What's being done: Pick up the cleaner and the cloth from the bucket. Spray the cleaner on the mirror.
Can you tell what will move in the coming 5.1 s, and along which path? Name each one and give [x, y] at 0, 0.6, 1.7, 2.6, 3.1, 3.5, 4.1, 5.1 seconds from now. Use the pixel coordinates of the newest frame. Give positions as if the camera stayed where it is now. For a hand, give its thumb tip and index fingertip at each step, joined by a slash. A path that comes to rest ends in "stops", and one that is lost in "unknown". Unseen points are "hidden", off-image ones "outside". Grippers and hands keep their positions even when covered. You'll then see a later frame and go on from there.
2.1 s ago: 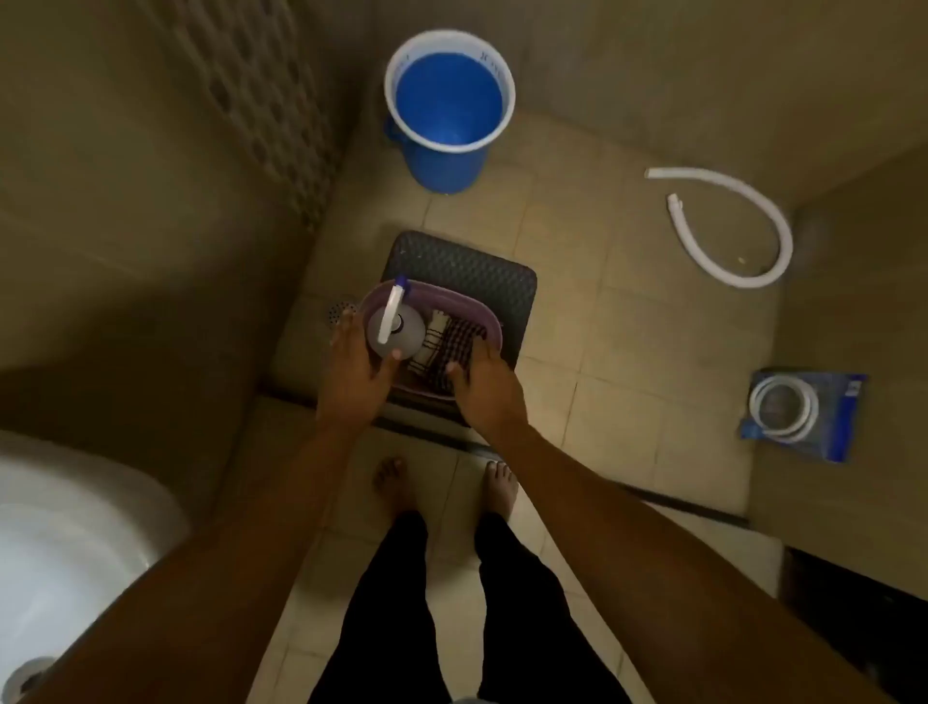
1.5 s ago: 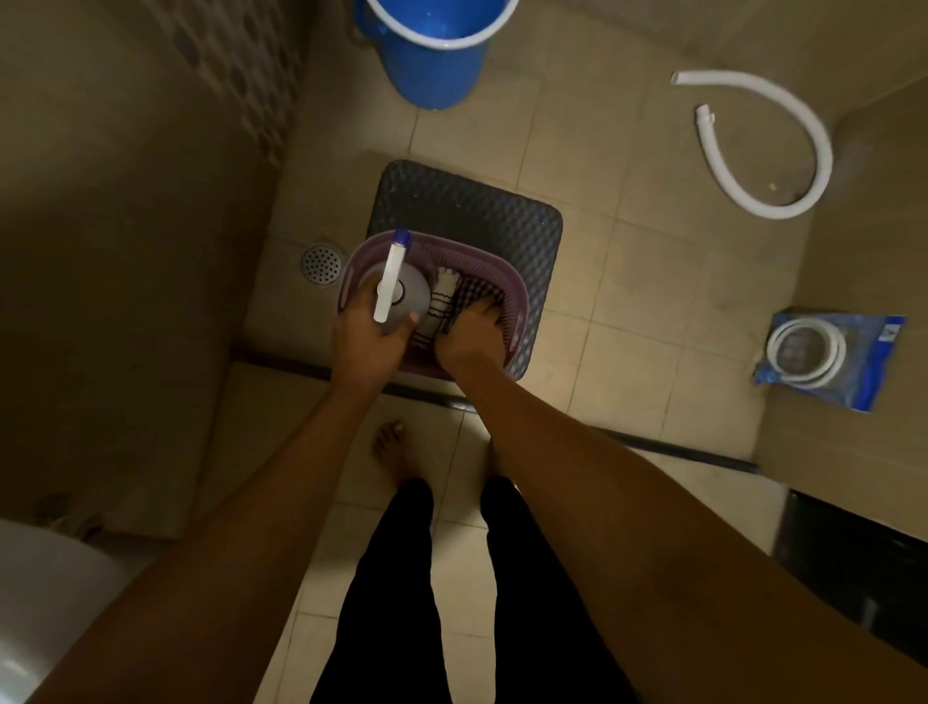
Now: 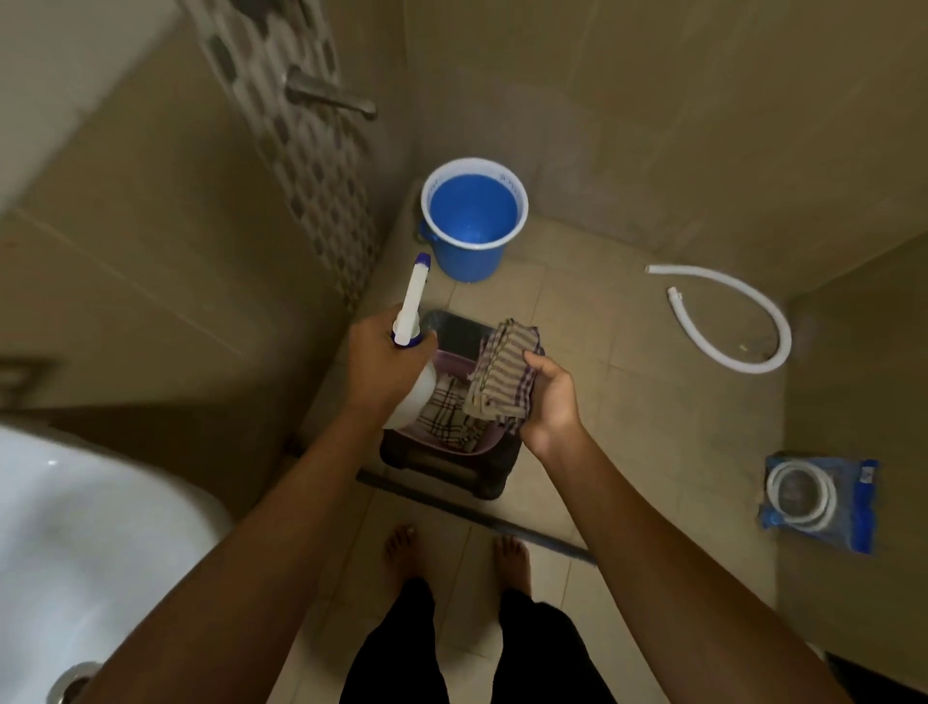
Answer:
white spray bottle with blue nozzle: [409, 363] [239, 414] hidden hidden hidden hidden hidden hidden
purple and beige checkered cloth: [505, 375] [377, 332] hidden hidden hidden hidden hidden hidden
left hand: [431, 337]/[413, 344] [253, 343]/[234, 370] unknown
right hand: [523, 360]/[500, 348] [458, 234]/[350, 275] unknown

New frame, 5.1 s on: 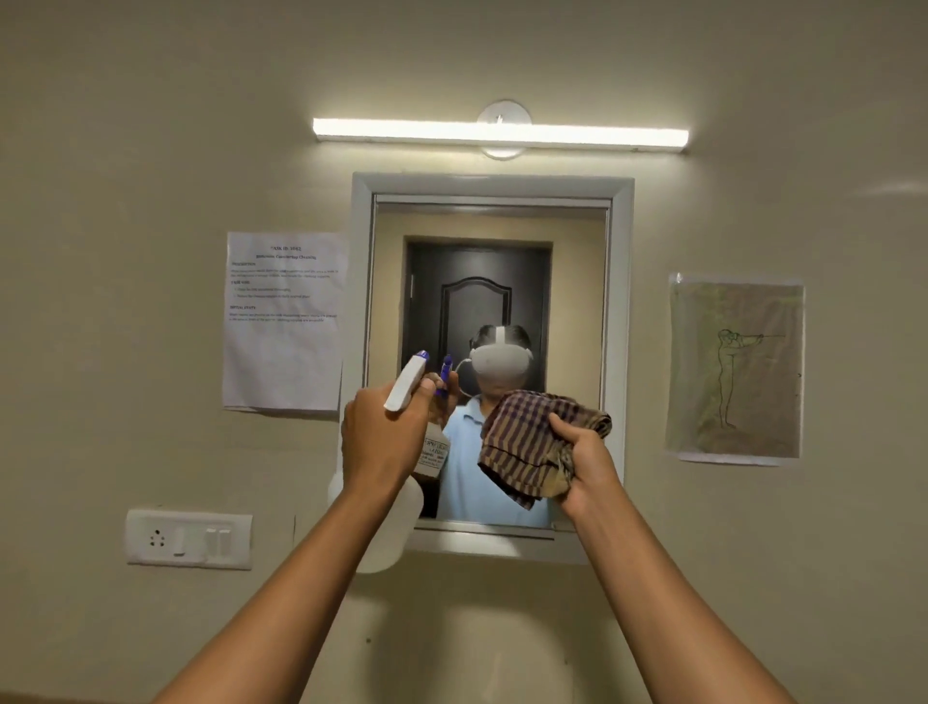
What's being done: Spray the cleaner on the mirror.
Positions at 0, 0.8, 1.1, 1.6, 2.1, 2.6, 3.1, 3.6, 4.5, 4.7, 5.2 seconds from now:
white spray bottle with blue nozzle: [381, 479] [426, 408] [511, 431] [426, 490] [327, 537] [478, 577] [467, 660] [314, 687] outside outside outside
purple and beige checkered cloth: [535, 444] [603, 408] [646, 420] [620, 445] [581, 467] [647, 501] [649, 527] [593, 536] [706, 583] [704, 601] outside
left hand: [428, 375]/[429, 397] [472, 301]/[479, 335] [565, 323]/[565, 352] [469, 380]/[473, 407] [371, 429]/[374, 462] [527, 468]/[525, 492] [512, 537]/[516, 578] [359, 546]/[357, 595] [584, 585]/[582, 634] [565, 589]/[566, 632] [521, 622]/[511, 672]
right hand: [542, 422]/[529, 420] [614, 381]/[605, 375] [645, 375]/[638, 386] [626, 419]/[616, 415] [589, 441]/[582, 432] [653, 474]/[646, 466] [652, 501]/[647, 492] [598, 508]/[592, 498] [710, 554]/[705, 543] [707, 570]/[702, 559] [724, 695]/[698, 683]

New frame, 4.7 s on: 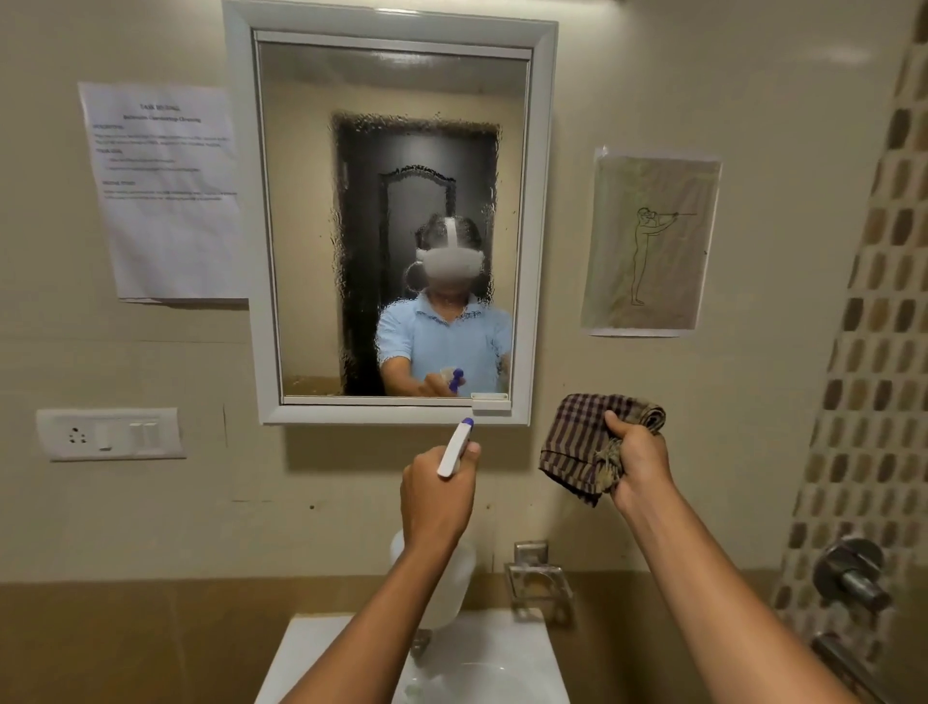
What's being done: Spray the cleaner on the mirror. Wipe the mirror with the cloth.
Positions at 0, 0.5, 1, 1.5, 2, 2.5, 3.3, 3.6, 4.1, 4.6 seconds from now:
white spray bottle with blue nozzle: [436, 537] [397, 565] [490, 638] outside outside outside outside outside outside outside
purple and beige checkered cloth: [593, 444] [578, 536] outside outside outside outside outside outside outside outside
left hand: [472, 441]/[471, 474] [432, 469]/[422, 508] [530, 562]/[523, 602] outside outside outside outside outside outside outside
right hand: [597, 419]/[596, 413] [597, 508]/[578, 502] outside/[663, 700] outside outside outside outside outside outside outside

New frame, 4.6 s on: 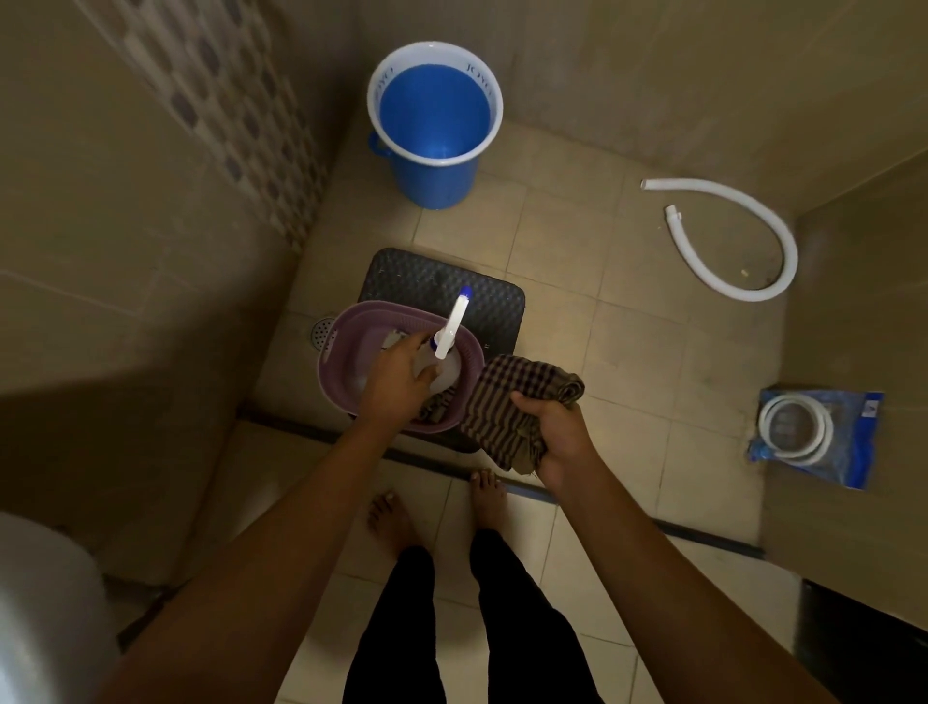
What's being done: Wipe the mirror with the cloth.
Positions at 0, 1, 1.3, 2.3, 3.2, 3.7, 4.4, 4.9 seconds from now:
white spray bottle with blue nozzle: [439, 354] [446, 336] [446, 336] hidden hidden hidden hidden hidden
purple and beige checkered cloth: [515, 411] [271, 457] outside hidden hidden hidden hidden hidden
left hand: [440, 364]/[434, 332] [45, 657]/outside outside unknown
right hand: [509, 402]/[512, 383] [251, 449]/[242, 431] outside unknown

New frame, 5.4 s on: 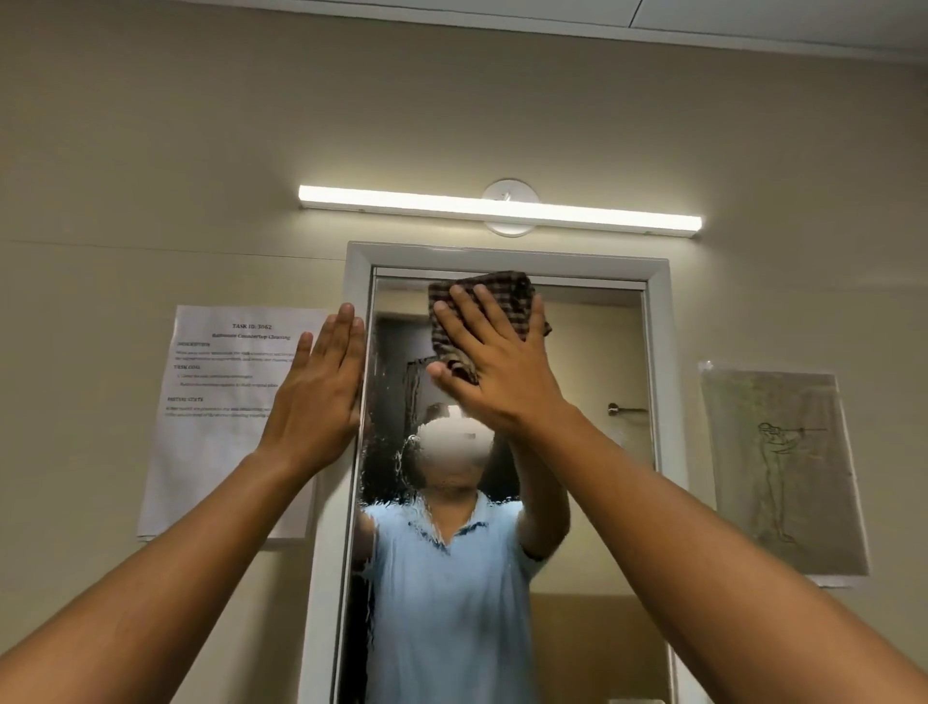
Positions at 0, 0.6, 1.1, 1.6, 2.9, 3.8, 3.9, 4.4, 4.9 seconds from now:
purple and beige checkered cloth: [487, 322] [618, 370] [567, 317] [405, 336] [616, 463] [409, 418] [406, 456] [568, 433] [617, 523]
left hand: [349, 391]/[354, 319] [355, 404]/[357, 328] [347, 418]/[353, 337] [352, 409]/[349, 347] [339, 484]/[349, 400] [345, 474]/[344, 410] [342, 484]/[341, 418] [326, 506]/[341, 428] [335, 526]/[341, 451]
right hand: [437, 362]/[444, 300] [567, 390]/[592, 339] [513, 334]/[549, 284] [359, 371]/[374, 312] [566, 492]/[593, 435] [358, 461]/[377, 393] [360, 504]/[376, 430] [523, 465]/[538, 405] [562, 554]/[591, 492]

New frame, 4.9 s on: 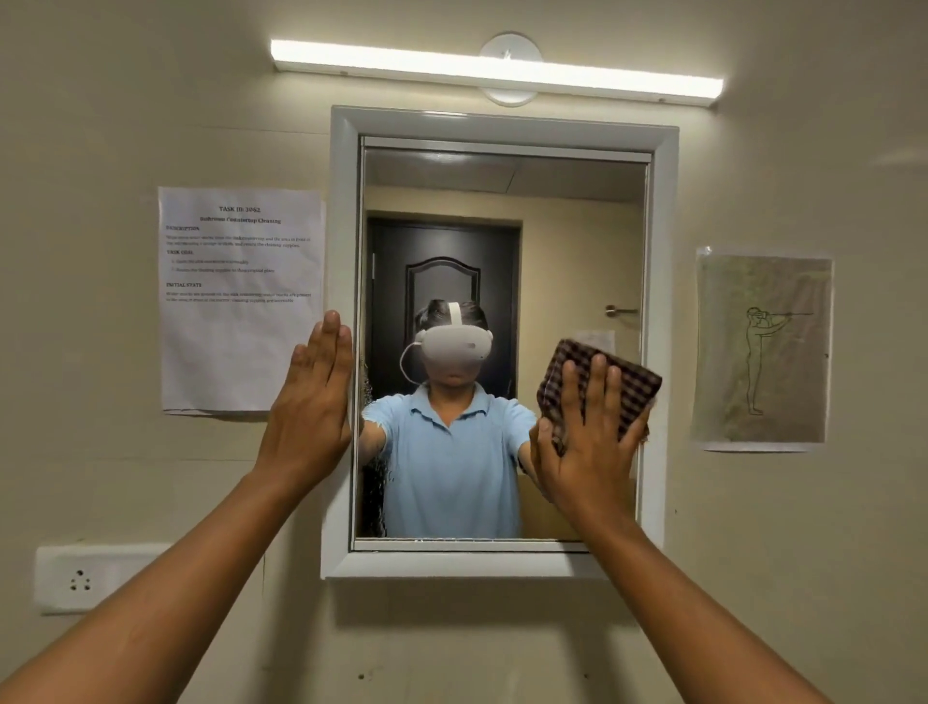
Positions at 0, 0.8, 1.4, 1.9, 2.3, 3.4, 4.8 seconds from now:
purple and beige checkered cloth: [600, 392] [403, 378] [531, 383] [600, 442] [483, 415] [535, 484] [519, 529]
left hand: [342, 395]/[342, 328] [340, 418]/[337, 355] [357, 454]/[345, 390] [353, 454]/[343, 391] [342, 460]/[341, 401] [335, 503]/[337, 432] [340, 500]/[340, 433]
right hand: [549, 418]/[579, 366] [361, 424]/[371, 357] [495, 424]/[500, 360] [529, 462]/[583, 411] [434, 437]/[456, 382] [496, 519]/[509, 459] [498, 544]/[512, 519]

